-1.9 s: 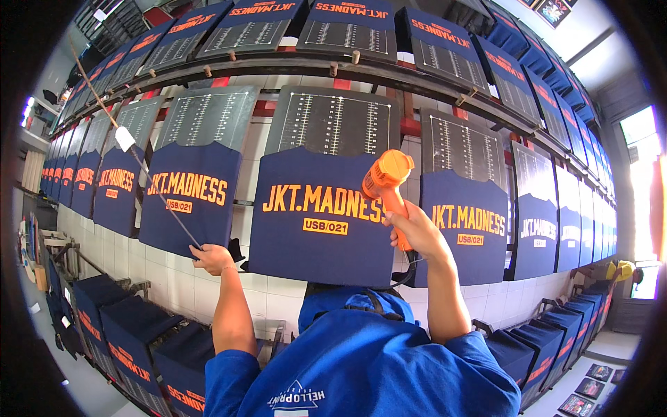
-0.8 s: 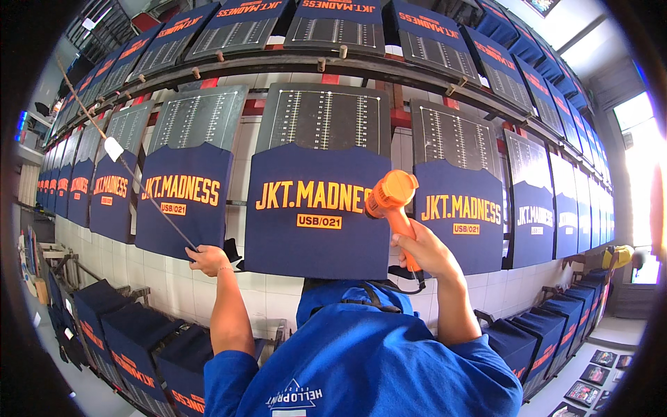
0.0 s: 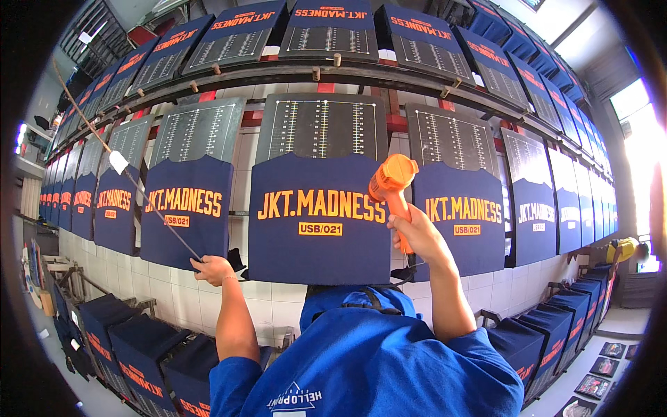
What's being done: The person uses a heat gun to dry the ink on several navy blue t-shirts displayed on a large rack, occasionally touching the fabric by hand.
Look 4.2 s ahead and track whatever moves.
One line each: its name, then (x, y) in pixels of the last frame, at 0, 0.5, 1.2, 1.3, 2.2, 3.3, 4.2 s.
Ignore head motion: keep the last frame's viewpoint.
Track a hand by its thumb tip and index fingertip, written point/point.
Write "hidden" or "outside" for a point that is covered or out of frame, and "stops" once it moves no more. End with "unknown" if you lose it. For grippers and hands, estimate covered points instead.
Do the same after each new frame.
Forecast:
orange heat gun: (394, 188) (406, 190) (407, 201) (408, 202) (367, 224) (345, 223) (315, 226)
power cord with white plug: (120, 164) (119, 162) (119, 164) (120, 162) (117, 168) (126, 149) (129, 146)
left hand: (202, 258)/(192, 260) (201, 259)/(191, 261) (201, 257)/(192, 261) (201, 257)/(191, 260) (198, 263)/(192, 257) (200, 247)/(198, 239) (201, 247)/(200, 240)
right hand: (391, 219)/(390, 214) (403, 219)/(402, 216) (407, 234)/(405, 230) (406, 236)/(405, 233) (372, 255)/(371, 253) (339, 254)/(342, 254) (315, 259)/(321, 256)

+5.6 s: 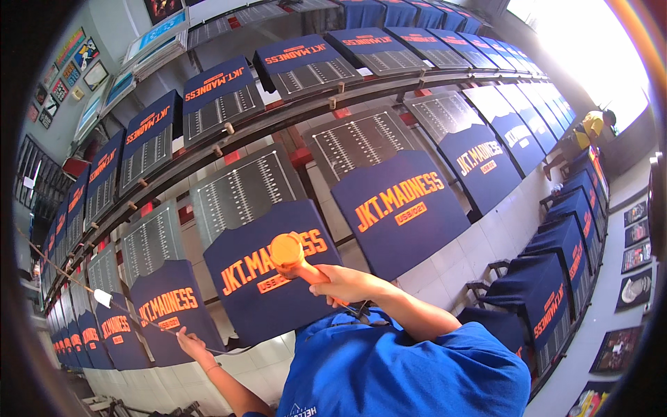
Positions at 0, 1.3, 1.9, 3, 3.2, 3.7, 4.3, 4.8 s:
orange heat gun: (295, 263) (372, 184) (378, 202) (375, 185) (389, 199) (387, 178) (397, 196) (395, 175)
power cord with white plug: (104, 299) (158, 269) (154, 261) (150, 271) (150, 265) (149, 274) (148, 272) (151, 258)
left hand: (176, 330)/(184, 326) (278, 307)/(286, 302) (284, 307)/(284, 309) stops
right hand: (310, 288)/(314, 285) (391, 199)/(387, 202) (399, 216)/(397, 217) (393, 207)/(391, 207) (410, 219)/(408, 217) (402, 197)/(400, 199) (417, 216)/(416, 216) (410, 194)/(408, 196)

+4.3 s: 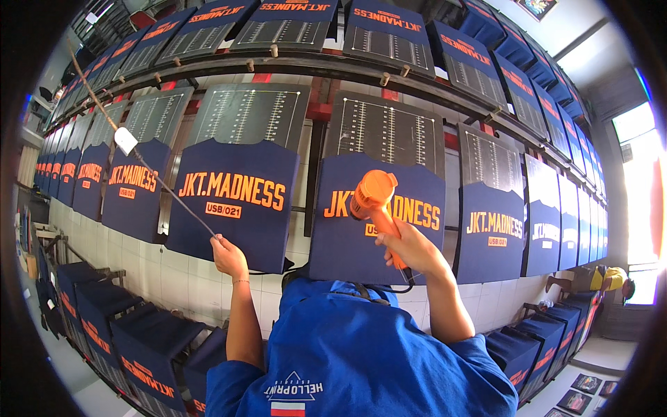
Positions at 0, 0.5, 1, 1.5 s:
orange heat gun: (375, 204) (389, 183) (390, 206) (398, 188)
power cord with white plug: (126, 142) (135, 131) (130, 139) (134, 139)
left hand: (219, 235)/(220, 238) (220, 236)/(221, 237) (230, 241)/(228, 238) (245, 234)/(232, 238)
right hand: (380, 239)/(382, 237) (389, 211)/(389, 212) (398, 237)/(398, 238) (404, 215)/(403, 217)

